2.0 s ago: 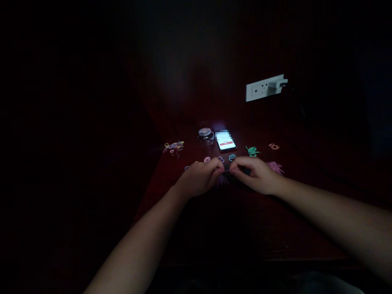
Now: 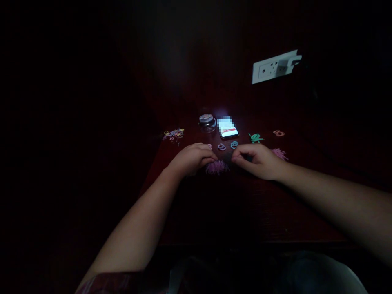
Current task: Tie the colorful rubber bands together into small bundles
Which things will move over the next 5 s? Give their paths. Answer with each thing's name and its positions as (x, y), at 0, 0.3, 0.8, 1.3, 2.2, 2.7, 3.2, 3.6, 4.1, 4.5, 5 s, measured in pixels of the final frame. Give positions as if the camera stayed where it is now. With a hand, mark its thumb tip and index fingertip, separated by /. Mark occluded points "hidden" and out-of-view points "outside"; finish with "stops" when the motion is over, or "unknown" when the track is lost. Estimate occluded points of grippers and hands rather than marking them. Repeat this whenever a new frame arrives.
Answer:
purple rubber band: hidden hidden hidden (221, 146) (230, 149) (229, 150) (229, 152) (231, 152) (231, 154) (231, 155) (233, 156)
left hand: (215, 160)/(218, 161) (193, 144)/(196, 139) (180, 150)/(181, 144) (213, 146)/(216, 142) (226, 152)/(229, 144) (226, 154)/(226, 148) (226, 154)/(228, 153) (228, 154)/(226, 153) (230, 155)/(228, 155) stops
right hand: (231, 159)/(236, 165) (231, 160)/(236, 165) (230, 164)/(232, 167) (229, 160)/(227, 151) (234, 151)/(234, 153) (235, 151)/(235, 154) (233, 152)/(233, 155) (234, 153)/(234, 155) (233, 157)/(234, 158) (234, 158)/(236, 157) (235, 158)/(239, 158)

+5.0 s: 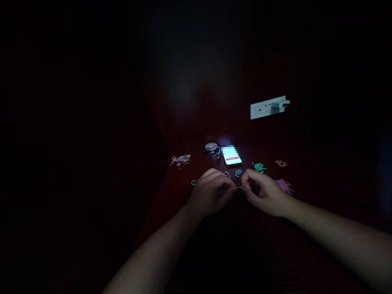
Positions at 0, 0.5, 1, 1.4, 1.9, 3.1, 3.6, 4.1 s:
purple rubber band: (239, 188) (236, 188) (236, 188) (237, 187) (236, 187) (222, 192) hidden hidden
left hand: (236, 189)/(234, 189) (234, 189)/(234, 189) (234, 189)/(233, 188) (233, 189)/(232, 188) (232, 189)/(231, 188) (220, 190)/(223, 189) (184, 177)/(181, 172) (188, 172)/(182, 167)

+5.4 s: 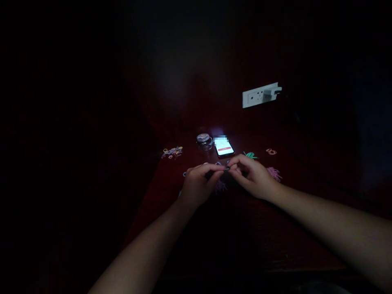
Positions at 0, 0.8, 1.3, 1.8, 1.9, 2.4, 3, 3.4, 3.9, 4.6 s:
right hand: (230, 172)/(228, 169) (230, 177)/(231, 178) (229, 177)/(229, 177) (230, 178)/(232, 180) (230, 179)/(232, 180) (229, 178)/(232, 179) (229, 180)/(228, 174) (228, 176)/(227, 174) (229, 176)/(230, 176) (230, 177)/(230, 173)

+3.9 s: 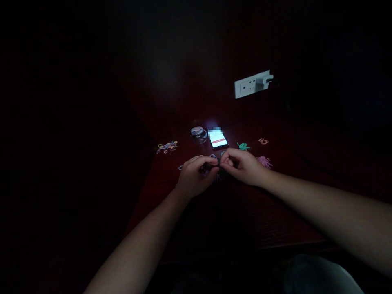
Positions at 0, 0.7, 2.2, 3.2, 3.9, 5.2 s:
left hand: (217, 168)/(218, 162) (214, 165)/(215, 165) (218, 168)/(217, 169) stops

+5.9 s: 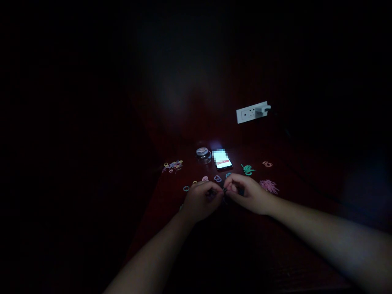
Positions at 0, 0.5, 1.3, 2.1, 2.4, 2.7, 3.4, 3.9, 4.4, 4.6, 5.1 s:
yellow rubber band: (224, 192) (224, 191) (177, 204) (178, 206) (175, 205) (181, 205) hidden hidden hidden hidden hidden
pinkish-purple rubber band: hidden hidden hidden hidden hidden hidden hidden (172, 176) (206, 171) (218, 183) (221, 189)
left hand: (221, 193)/(221, 195) (220, 192)/(220, 195) (177, 207)/(177, 209) (176, 208)/(178, 209) (173, 205)/(177, 203) (180, 207)/(181, 202) (177, 181)/(177, 177) (176, 177)/(176, 175) (201, 175)/(197, 173) (214, 185)/(211, 183) (216, 190)/(214, 189)
right hand: (226, 193)/(227, 192) (227, 191)/(231, 194) (228, 189)/(230, 188) (229, 188)/(231, 187) (229, 187)/(231, 186) (228, 189)/(230, 188) (226, 193)/(230, 195) (228, 194)/(230, 196) (226, 187)/(227, 185) (226, 187)/(225, 183) (226, 190)/(226, 191)

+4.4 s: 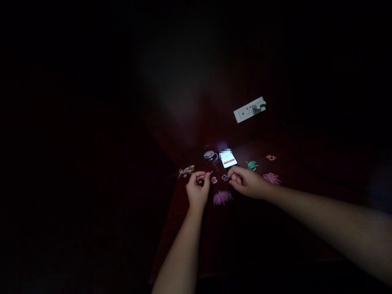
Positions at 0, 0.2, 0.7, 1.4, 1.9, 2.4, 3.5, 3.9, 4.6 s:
pinkish-purple rubber band: (211, 172) (222, 181) (225, 186) (225, 187) (226, 189) stops
left hand: (208, 176)/(205, 175) (219, 183)/(216, 182) (221, 187)/(219, 186) (222, 191)/(220, 185) (224, 191)/(222, 186) (224, 192)/(227, 191) (222, 191)/(223, 192) (223, 190)/(223, 192) (225, 192)/(225, 192)
right hand: (230, 184)/(230, 181) (229, 184)/(228, 180) (229, 186)/(230, 187) (229, 187)/(231, 189) (229, 188)/(231, 189) (228, 189)/(231, 191) stops

